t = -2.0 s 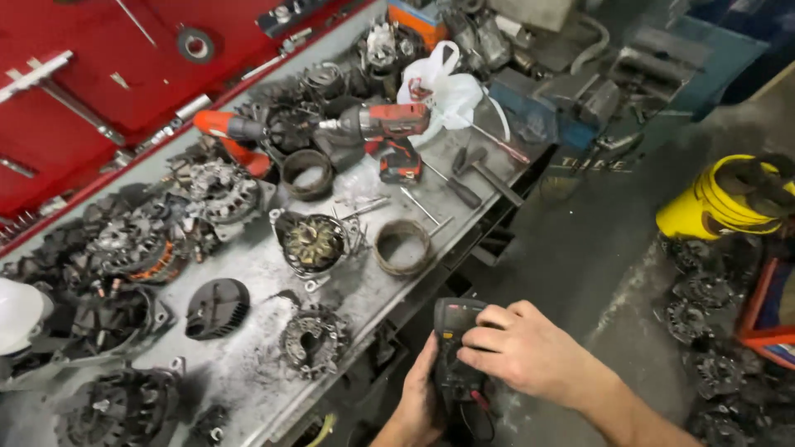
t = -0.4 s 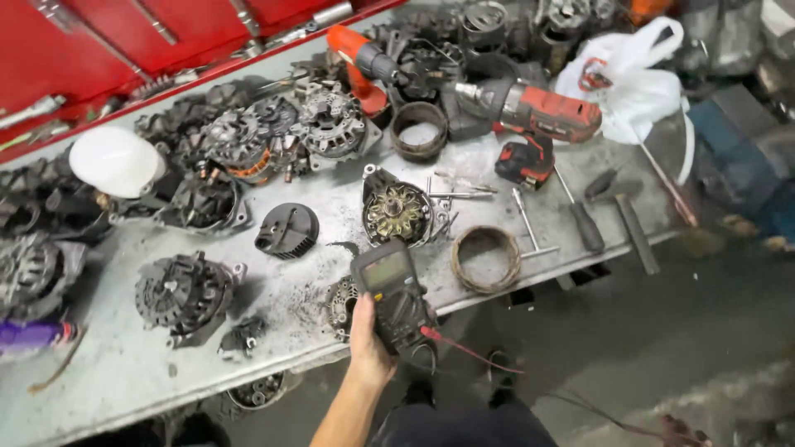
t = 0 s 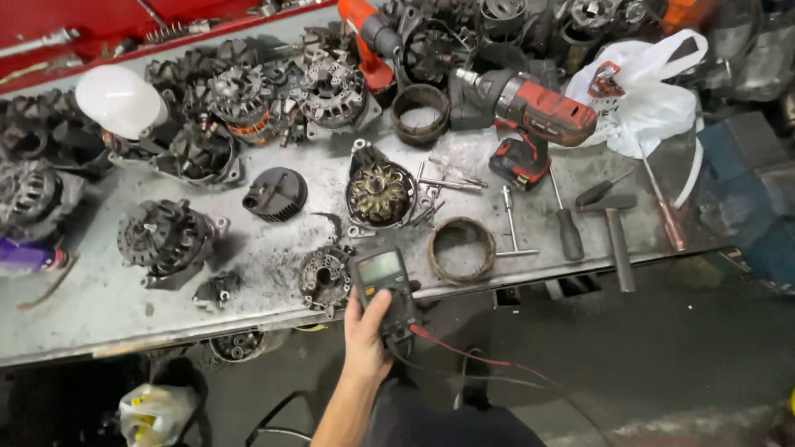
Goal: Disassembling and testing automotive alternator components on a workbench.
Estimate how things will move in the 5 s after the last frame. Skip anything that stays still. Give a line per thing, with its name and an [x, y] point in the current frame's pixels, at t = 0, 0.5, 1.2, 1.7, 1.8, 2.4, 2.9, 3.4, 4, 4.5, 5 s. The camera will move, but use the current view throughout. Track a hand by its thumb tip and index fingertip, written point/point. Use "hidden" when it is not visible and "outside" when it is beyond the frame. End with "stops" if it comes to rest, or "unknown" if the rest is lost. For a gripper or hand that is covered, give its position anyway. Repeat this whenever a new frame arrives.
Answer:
black digital multimeter: [385, 293] [459, 342] [505, 380] [505, 376] [460, 373] [552, 418] [516, 437] [479, 410] [416, 368] [412, 340] [414, 302]
red test probe: hidden [583, 351] [525, 335] [567, 344] [621, 332] [549, 336] [520, 352] [524, 329] [448, 321] [454, 302] [464, 286]
left hand: [384, 298]/[379, 277] [463, 343]/[458, 324] [515, 425]/[515, 378] [514, 404]/[504, 364] [475, 384]/[463, 360] outside/[534, 424] outside/[502, 444] [467, 442]/[477, 416] [396, 396]/[411, 375] [392, 364]/[407, 348] [399, 319]/[414, 307]
right hand: [763, 426]/[751, 408] [585, 363]/[569, 350] [516, 358]/[510, 345] [564, 350]/[546, 348] [622, 330]/[606, 324] [540, 375]/[552, 360] [509, 396]/[533, 372] [482, 343]/[515, 353] [456, 329]/[460, 321] [457, 311]/[464, 302] [466, 296]/[469, 283]

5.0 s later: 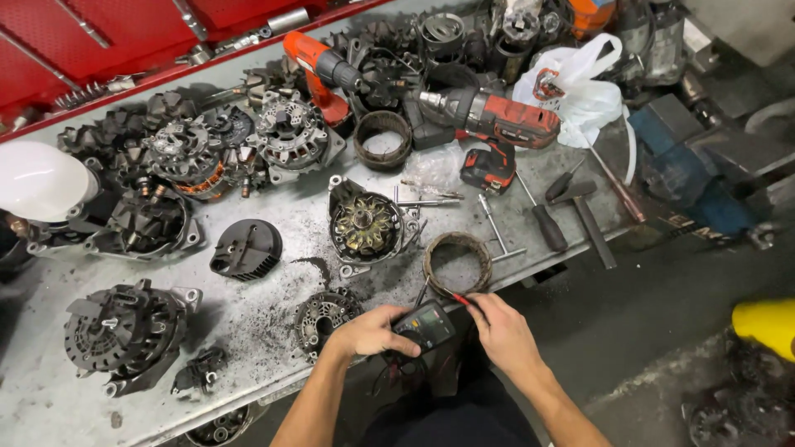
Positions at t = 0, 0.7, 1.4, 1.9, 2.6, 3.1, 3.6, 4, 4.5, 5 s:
red test probe: [465, 302] [464, 301] [465, 300] [465, 301] [464, 300] [484, 310] [489, 309] [495, 305] [484, 303] [464, 304]
right hand: [469, 311]/[468, 297] [471, 311]/[469, 297] [471, 304]/[466, 300] [469, 305]/[465, 300] [469, 304]/[465, 299] [491, 316]/[488, 310] [497, 313]/[491, 308] [499, 310]/[495, 305] [490, 309]/[485, 304] [468, 308]/[463, 303]

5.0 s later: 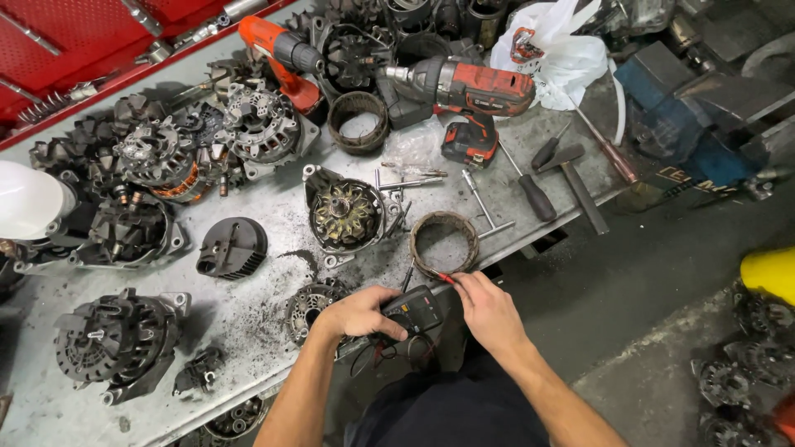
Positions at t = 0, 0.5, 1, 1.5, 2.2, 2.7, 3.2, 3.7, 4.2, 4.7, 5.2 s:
black digital multimeter: [409, 313] [410, 312] [408, 312] [410, 313] [409, 313] [412, 312] [402, 322] [426, 329] [387, 377] outside outside
red test probe: [450, 281] [477, 271] [499, 249] [493, 249] [488, 227] [488, 230] [506, 253] [455, 371] [420, 408] [350, 394] [210, 442]
left hand: [405, 340]/[407, 320] [404, 341]/[406, 318] [404, 340]/[406, 317] [403, 340]/[407, 318] [406, 339]/[406, 317] [409, 339]/[410, 315] [400, 350]/[399, 326] [401, 321]/[424, 313] [368, 395]/[376, 368] outside outside
right hand: [454, 284]/[449, 279] [483, 274]/[483, 272] [505, 255]/[505, 252] [500, 253]/[501, 249] [496, 232]/[492, 228] [493, 232]/[490, 229] [516, 259]/[509, 255] [434, 349]/[458, 358] [412, 391]/[418, 395] [337, 409]/[339, 414] outside/[201, 439]

